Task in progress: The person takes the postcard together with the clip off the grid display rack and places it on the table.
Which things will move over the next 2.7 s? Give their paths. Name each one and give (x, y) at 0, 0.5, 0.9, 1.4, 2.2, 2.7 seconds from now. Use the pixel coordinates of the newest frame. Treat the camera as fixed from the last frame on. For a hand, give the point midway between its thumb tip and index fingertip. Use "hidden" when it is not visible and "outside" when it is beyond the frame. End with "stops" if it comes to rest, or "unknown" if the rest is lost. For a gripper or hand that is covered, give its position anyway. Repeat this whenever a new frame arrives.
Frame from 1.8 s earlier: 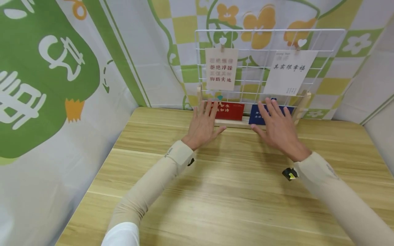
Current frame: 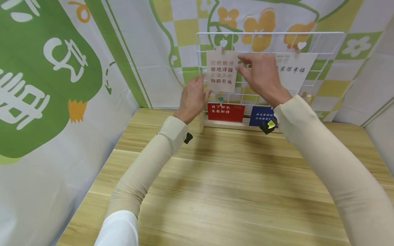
left hand: (204, 84) (203, 78) stops
right hand: (230, 64) (223, 47) (217, 47) (216, 43) stops

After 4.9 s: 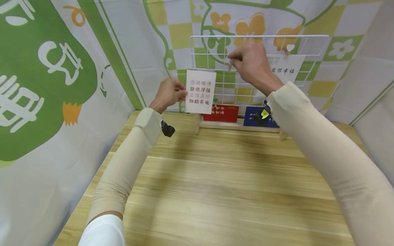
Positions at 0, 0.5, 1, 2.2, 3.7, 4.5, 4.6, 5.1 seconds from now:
white postcard with red text: (200, 92) (189, 98) (180, 105) (158, 121) (154, 131) stops
white heart wooden clip: (230, 64) (236, 76) (243, 92) (245, 118) (245, 148) (244, 153) stops
left hand: (183, 94) (172, 100) (160, 106) (141, 122) (135, 133) (134, 137) stops
right hand: (223, 61) (229, 75) (236, 91) (239, 115) (239, 144) (237, 151) stops

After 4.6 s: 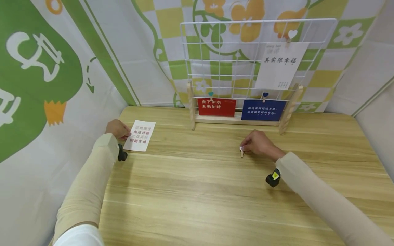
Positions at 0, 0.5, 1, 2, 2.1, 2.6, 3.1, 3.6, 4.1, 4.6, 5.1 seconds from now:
left hand: (127, 134) (127, 135) (126, 135) (130, 127) (133, 124) (152, 110) (169, 103) (188, 98) (209, 96) (229, 90) (242, 82)
right hand: (235, 147) (236, 149) (236, 149) (238, 147) (238, 146) (249, 130) (258, 116) (271, 99) (279, 82) (287, 62) (292, 45)

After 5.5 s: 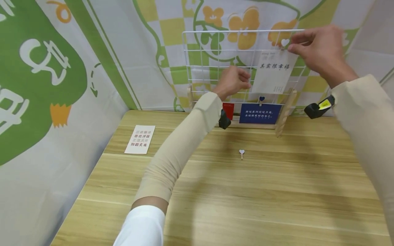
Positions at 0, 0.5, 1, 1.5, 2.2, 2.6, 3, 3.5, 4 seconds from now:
white postcard with black text: (275, 72) (275, 72) (275, 72) (274, 72) (274, 71) (274, 72) (274, 72) (273, 73) (267, 78)
left hand: (244, 83) (248, 82) (250, 79) (250, 77) (250, 76) (250, 77) (250, 77) (250, 77) (241, 82)
right hand: (282, 47) (280, 46) (279, 44) (279, 43) (278, 43) (278, 42) (278, 43) (279, 40) (279, 37)

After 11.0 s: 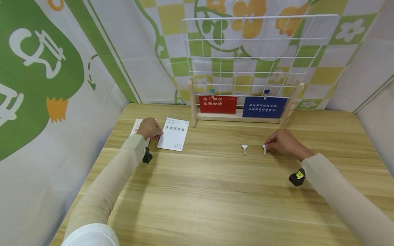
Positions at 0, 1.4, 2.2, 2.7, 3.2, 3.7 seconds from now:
left hand: (158, 133) (157, 135) (161, 129) (173, 124) (186, 119) (194, 114)
right hand: (258, 146) (258, 147) (257, 139) (250, 131) (239, 124) (229, 115)

